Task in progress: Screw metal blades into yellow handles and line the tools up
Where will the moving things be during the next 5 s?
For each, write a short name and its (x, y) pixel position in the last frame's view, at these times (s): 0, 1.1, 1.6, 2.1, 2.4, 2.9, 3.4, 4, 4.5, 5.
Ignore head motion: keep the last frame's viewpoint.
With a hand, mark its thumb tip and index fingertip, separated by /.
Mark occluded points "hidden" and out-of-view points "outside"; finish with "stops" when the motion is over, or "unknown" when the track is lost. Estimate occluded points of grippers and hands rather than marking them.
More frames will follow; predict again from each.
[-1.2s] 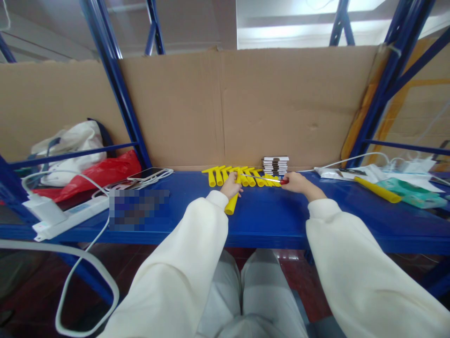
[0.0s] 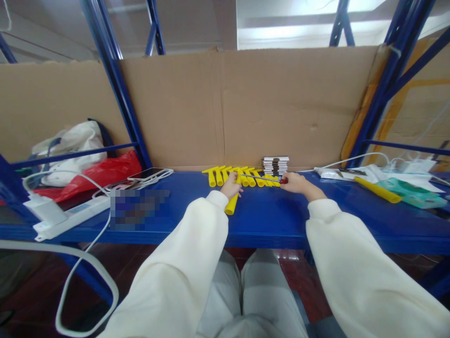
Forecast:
yellow T-shaped scraper handle: (233, 198) (233, 198) (233, 198) (233, 198) (233, 197) (233, 194) (232, 189) stops
red-handled screwdriver: (274, 180) (275, 180) (275, 181) (275, 185) (275, 187) (272, 192) stops
left hand: (242, 184)/(240, 172) (244, 183)/(240, 172) (242, 184)/(240, 172) (243, 185)/(240, 172) (242, 184)/(240, 171) (239, 182)/(237, 168) (236, 176)/(230, 163) stops
right hand: (282, 185)/(281, 185) (285, 184)/(284, 183) (285, 186)/(283, 184) (285, 189)/(283, 188) (284, 192)/(282, 191) (279, 195)/(276, 193) (245, 189)/(244, 189) (242, 191)/(240, 193) (249, 192)/(245, 193) (254, 189)/(249, 192)

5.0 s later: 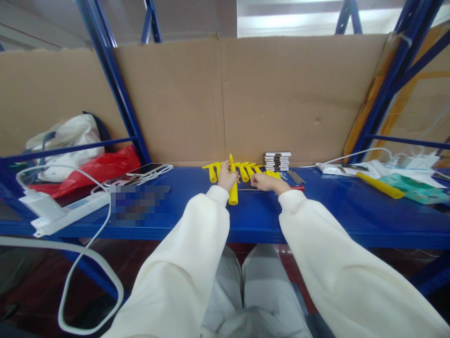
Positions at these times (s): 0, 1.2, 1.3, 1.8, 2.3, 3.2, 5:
yellow T-shaped scraper handle: (233, 185) (233, 185) (233, 185) (233, 185) (233, 186) (234, 186) (269, 174)
left hand: (237, 173)/(231, 158) (237, 174)/(232, 160) (237, 173)/(232, 160) (238, 174)/(232, 159) (238, 174)/(233, 160) (239, 175)/(233, 159) (275, 168)/(279, 164)
right hand: (255, 185)/(250, 188) (285, 177)/(282, 178) (284, 179)/(280, 180) (282, 179)/(275, 178) (280, 179)/(272, 178) (279, 179)/(271, 177) (288, 172)/(283, 172)

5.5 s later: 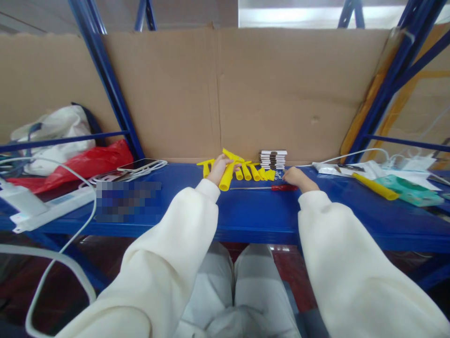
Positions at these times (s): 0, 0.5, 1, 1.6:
yellow T-shaped scraper handle: (229, 172) (228, 180) stops
left hand: (234, 162)/(233, 152) (235, 168)/(230, 154) stops

